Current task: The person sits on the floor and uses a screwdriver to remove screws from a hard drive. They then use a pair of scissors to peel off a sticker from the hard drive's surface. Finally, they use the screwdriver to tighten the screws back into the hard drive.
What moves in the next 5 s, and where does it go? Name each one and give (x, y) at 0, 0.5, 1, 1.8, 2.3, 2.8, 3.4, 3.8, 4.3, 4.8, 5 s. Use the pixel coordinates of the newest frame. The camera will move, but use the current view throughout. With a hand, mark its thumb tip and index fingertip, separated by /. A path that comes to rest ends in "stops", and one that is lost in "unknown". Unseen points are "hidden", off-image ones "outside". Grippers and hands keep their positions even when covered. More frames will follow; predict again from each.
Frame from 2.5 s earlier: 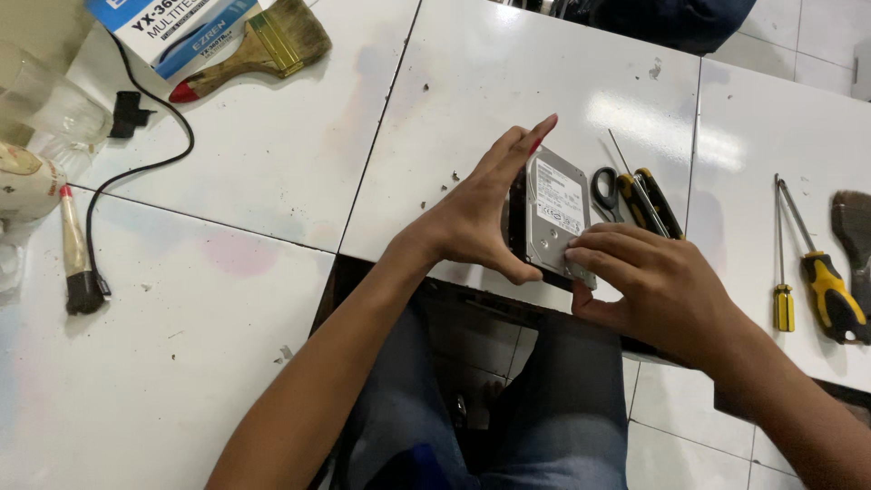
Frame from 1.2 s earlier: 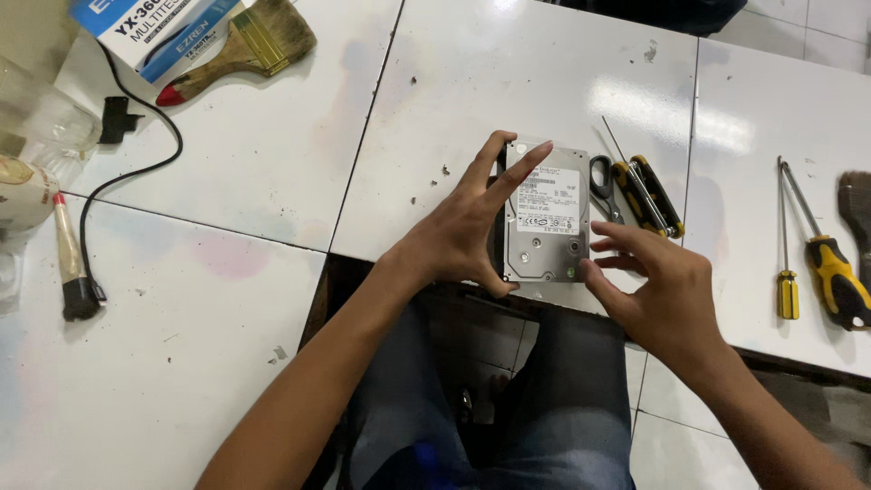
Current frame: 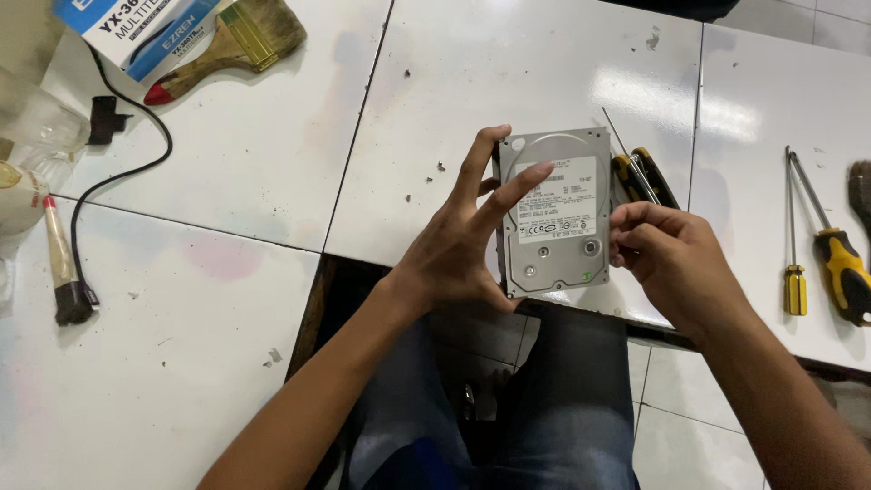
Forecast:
silver hard drive: (553, 212) (559, 219) (554, 216) (528, 188) (536, 193) (529, 190) (523, 186) (526, 189) (536, 192) (526, 188) (526, 186)
left hand: (529, 307)/(542, 168) (549, 339)/(533, 157) (560, 347)/(558, 195) (511, 199)/(471, 118) (536, 224)/(472, 118) (517, 206)/(470, 118) (509, 202)/(461, 117) (512, 207)/(459, 116) (515, 216)/(469, 122) (505, 205)/(456, 118) (506, 203)/(457, 119)
right hand: (620, 239)/(609, 228) (639, 244)/(623, 237) (596, 215)/(601, 202) (582, 205)/(578, 169) (572, 231)/(564, 165) (546, 242)/(558, 162) (551, 246)/(568, 163) (555, 251)/(578, 163) (543, 236)/(573, 163) (562, 231)/(569, 164) (563, 230)/(568, 167)

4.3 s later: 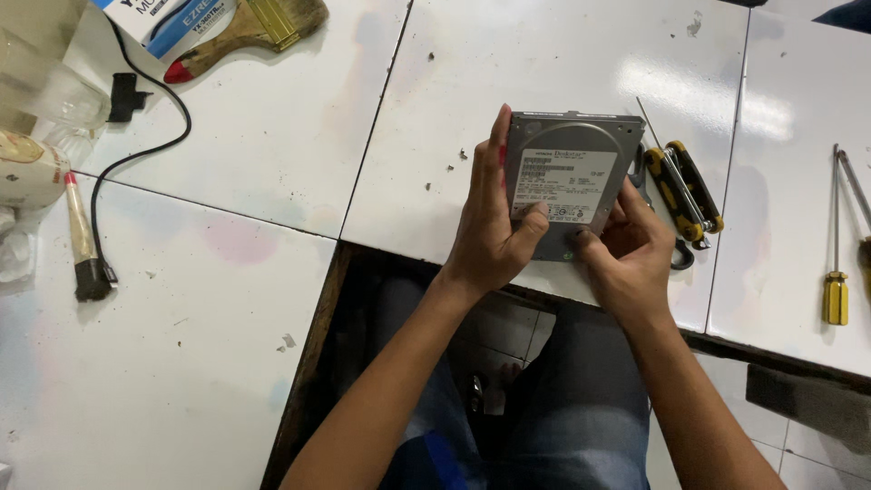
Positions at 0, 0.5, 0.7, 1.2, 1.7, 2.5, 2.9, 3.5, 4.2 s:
silver hard drive: (565, 184) (554, 179) (554, 177) (557, 183) (567, 190) (563, 187) (564, 186) (544, 186) (528, 191)
left hand: (542, 208)/(499, 107) (531, 196)/(485, 102) (533, 194)/(486, 103) (537, 208)/(490, 111) (544, 215)/(506, 121) (554, 202)/(553, 148) (560, 205)/(550, 146) (501, 183)/(481, 119) (484, 182)/(481, 120)
right hand: (569, 230)/(605, 154) (589, 226)/(600, 155) (590, 225)/(599, 158) (589, 227)/(602, 157) (595, 218)/(607, 159) (593, 206)/(604, 153) (592, 205)/(604, 154) (551, 177)/(553, 148) (524, 180)/(516, 150)

